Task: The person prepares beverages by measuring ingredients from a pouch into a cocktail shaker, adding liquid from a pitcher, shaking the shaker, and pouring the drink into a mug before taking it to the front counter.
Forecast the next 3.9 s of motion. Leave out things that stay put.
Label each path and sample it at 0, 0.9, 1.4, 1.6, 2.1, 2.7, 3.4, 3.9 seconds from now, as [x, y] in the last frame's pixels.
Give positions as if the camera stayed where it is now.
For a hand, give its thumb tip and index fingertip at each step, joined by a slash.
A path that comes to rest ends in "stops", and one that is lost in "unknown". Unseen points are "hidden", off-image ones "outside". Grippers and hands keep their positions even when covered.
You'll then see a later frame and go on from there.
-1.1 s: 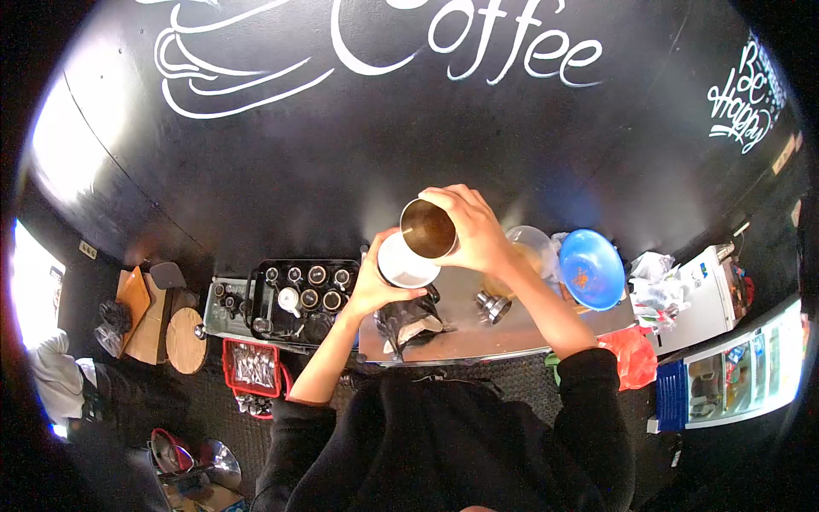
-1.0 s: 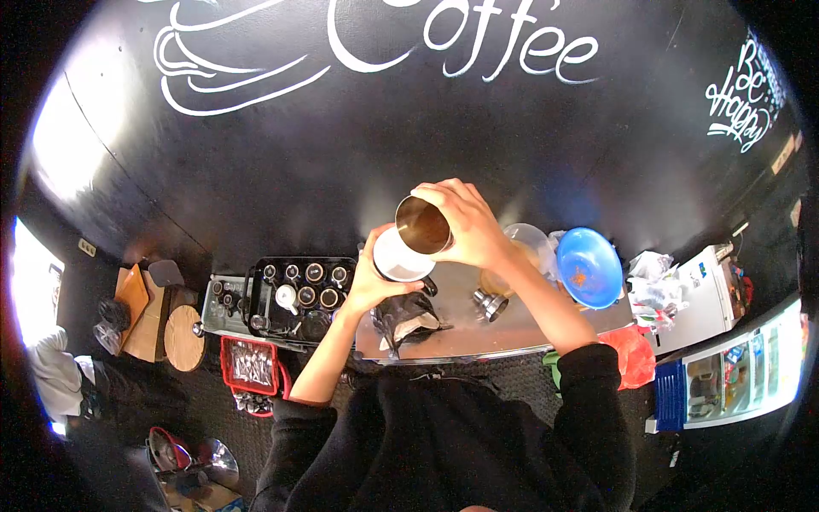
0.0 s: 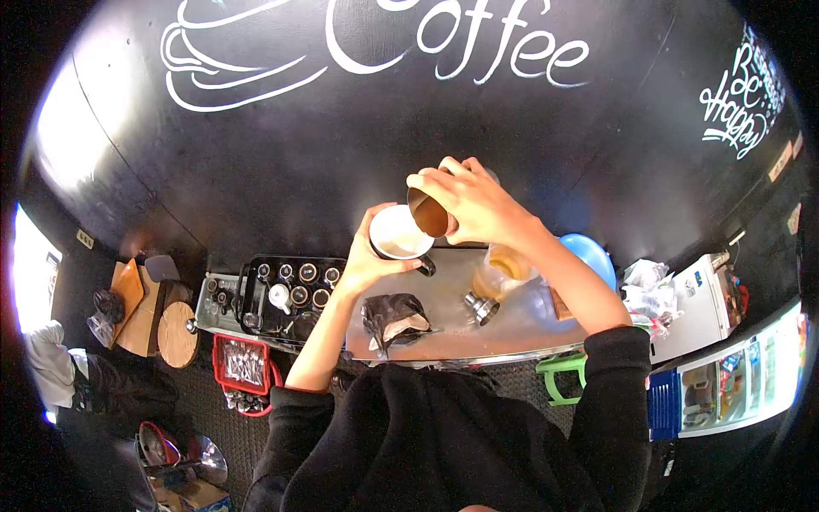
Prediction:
black mug with white interior: [401, 234] [434, 203] [453, 187] [457, 175] [461, 157] [420, 215] [378, 292] [371, 328]
steel cocktail shaker tin: [448, 202] [487, 167] [498, 141] [502, 112] [532, 108] [495, 250] [448, 284] [440, 291]
left hand: [419, 265]/[397, 209] [452, 230]/[431, 178] [473, 212]/[449, 163] [477, 198]/[453, 149] [480, 188]/[456, 131] [442, 246]/[409, 185] [402, 319]/[366, 261] [401, 358]/[353, 298]
right hand: [452, 229]/[413, 182] [463, 192]/[428, 154] [467, 173]/[441, 152] [465, 151]/[446, 128] [526, 139]/[545, 78] [474, 262]/[512, 224] [435, 292]/[455, 266] [426, 296]/[446, 268]

